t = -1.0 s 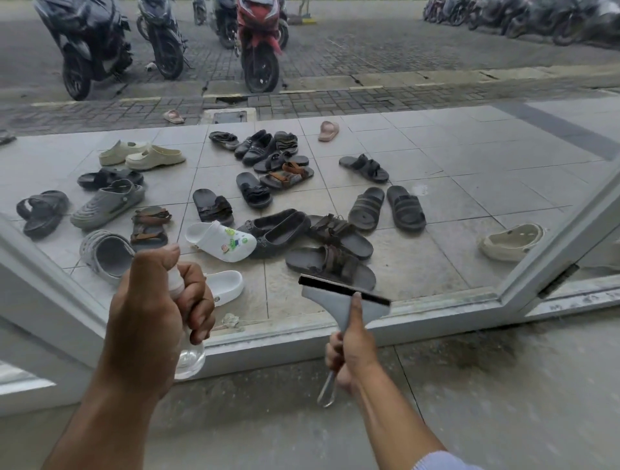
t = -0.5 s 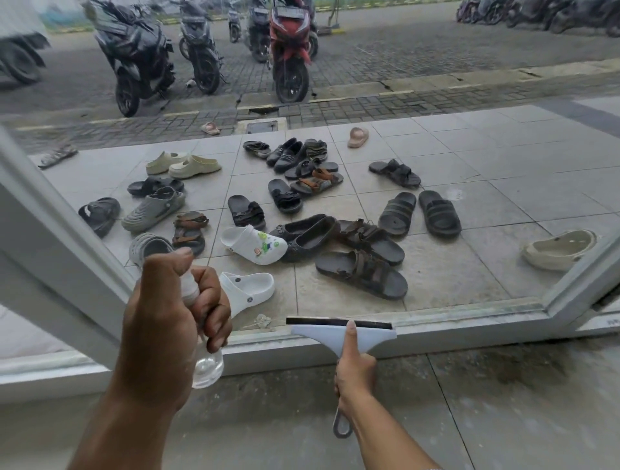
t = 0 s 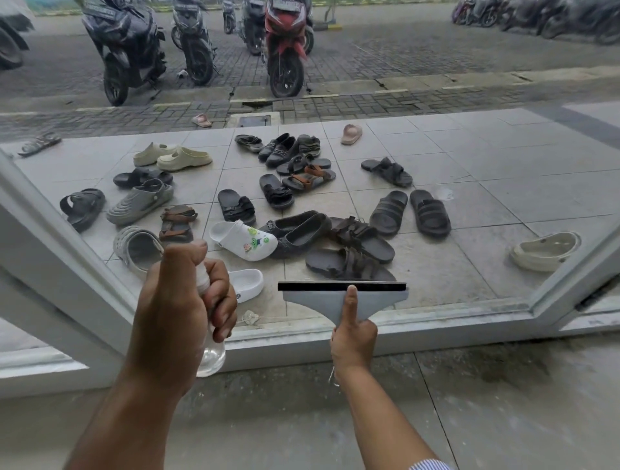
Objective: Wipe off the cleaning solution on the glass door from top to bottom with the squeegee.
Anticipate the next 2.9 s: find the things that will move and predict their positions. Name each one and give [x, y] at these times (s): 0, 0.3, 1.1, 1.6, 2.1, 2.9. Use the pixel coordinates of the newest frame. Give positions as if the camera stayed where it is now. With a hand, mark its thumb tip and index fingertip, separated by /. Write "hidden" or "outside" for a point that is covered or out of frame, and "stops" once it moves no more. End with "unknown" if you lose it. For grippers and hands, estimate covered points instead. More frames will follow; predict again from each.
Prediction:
small clear spray bottle: [206, 322] [252, 332] [335, 323] [441, 329] [564, 391] [608, 433]
pale blue squeegee with black blade: [342, 303] [340, 322] [421, 326] [469, 396] outside outside
left hand: [202, 248]/[207, 298] [255, 273]/[255, 324] [346, 267]/[342, 317] [480, 317]/[449, 341] [583, 385]/[564, 398] outside
right hand: [350, 289]/[336, 323] [337, 308]/[335, 348] [409, 328]/[410, 355] [471, 415]/[472, 421] outside outside

